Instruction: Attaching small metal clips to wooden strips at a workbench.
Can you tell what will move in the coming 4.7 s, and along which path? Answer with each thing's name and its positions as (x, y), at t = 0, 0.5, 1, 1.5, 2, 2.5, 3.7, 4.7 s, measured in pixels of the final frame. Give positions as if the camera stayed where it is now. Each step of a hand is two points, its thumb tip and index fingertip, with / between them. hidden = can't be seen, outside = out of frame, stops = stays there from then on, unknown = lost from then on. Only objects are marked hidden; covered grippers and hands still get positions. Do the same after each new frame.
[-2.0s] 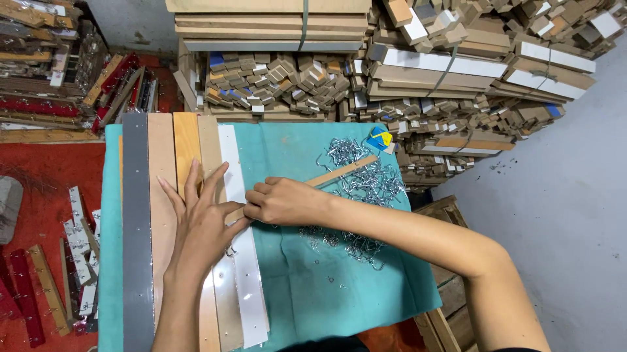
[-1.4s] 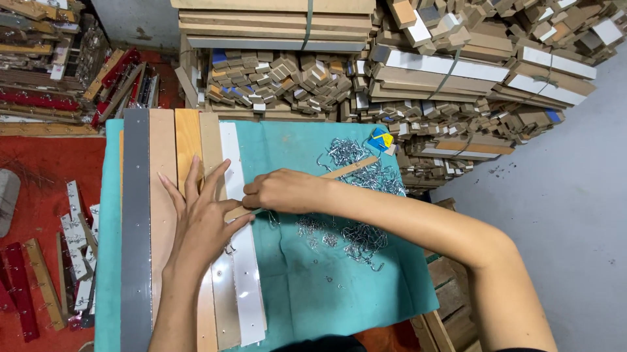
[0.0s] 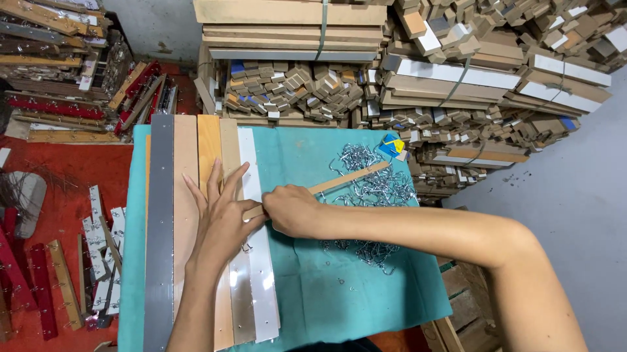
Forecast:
long tan wooden strip: (318, 189) (322, 187) (336, 183) (323, 186) (327, 184) (322, 186) (338, 181) (324, 186)
right hand: (278, 210)/(280, 214) (277, 210)/(276, 205) (263, 211)/(273, 208) (270, 205)/(273, 205) (269, 205)/(276, 205) (266, 205)/(268, 206) stops

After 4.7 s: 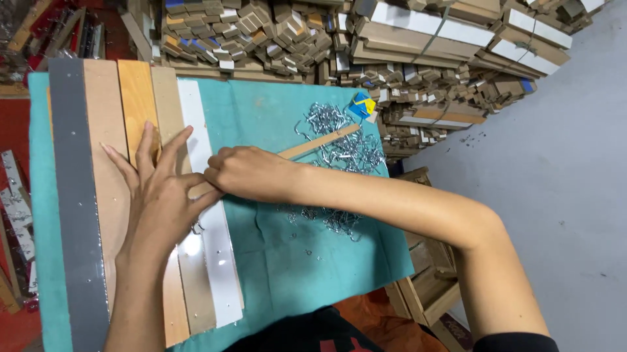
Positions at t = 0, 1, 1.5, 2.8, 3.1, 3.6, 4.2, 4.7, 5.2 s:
long tan wooden strip: (288, 154) (298, 150) (304, 150) (296, 153) (299, 151) (294, 154) (294, 153) (289, 155) (303, 151)
left hand: (224, 193)/(211, 192) (224, 193)/(213, 189) (209, 195)/(209, 195) (219, 194)/(216, 189) (222, 193)/(214, 191) stops
right hand: (225, 178)/(224, 179) (229, 179)/(233, 184) (223, 183)/(228, 181) (223, 177)/(228, 182) (227, 177)/(232, 179) (231, 174)/(230, 178) (232, 179)/(240, 185) (220, 183)/(231, 197) (227, 183)/(229, 181)

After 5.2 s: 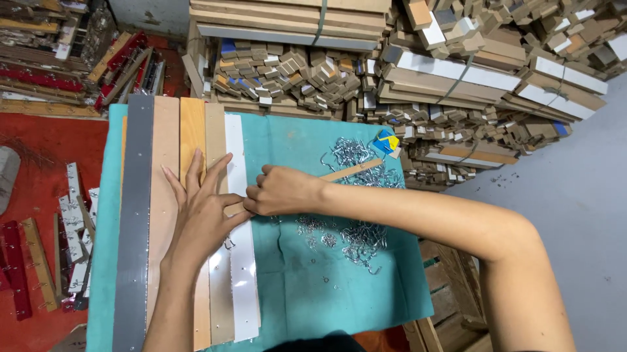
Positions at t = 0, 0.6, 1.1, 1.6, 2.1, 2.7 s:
long tan wooden strip: (326, 179) (320, 179) (322, 180) (294, 189) (301, 185) (302, 191)
left hand: (254, 215)/(248, 207) (252, 215)/(247, 205) (255, 213)/(248, 206) (257, 210)/(253, 200) (251, 198)/(248, 193) (309, 237)/(308, 211)
right hand: (256, 203)/(259, 201) (264, 202)/(262, 210) (262, 202)/(263, 195) (309, 203)/(299, 185) (306, 195)/(320, 168) (324, 188)/(326, 171)

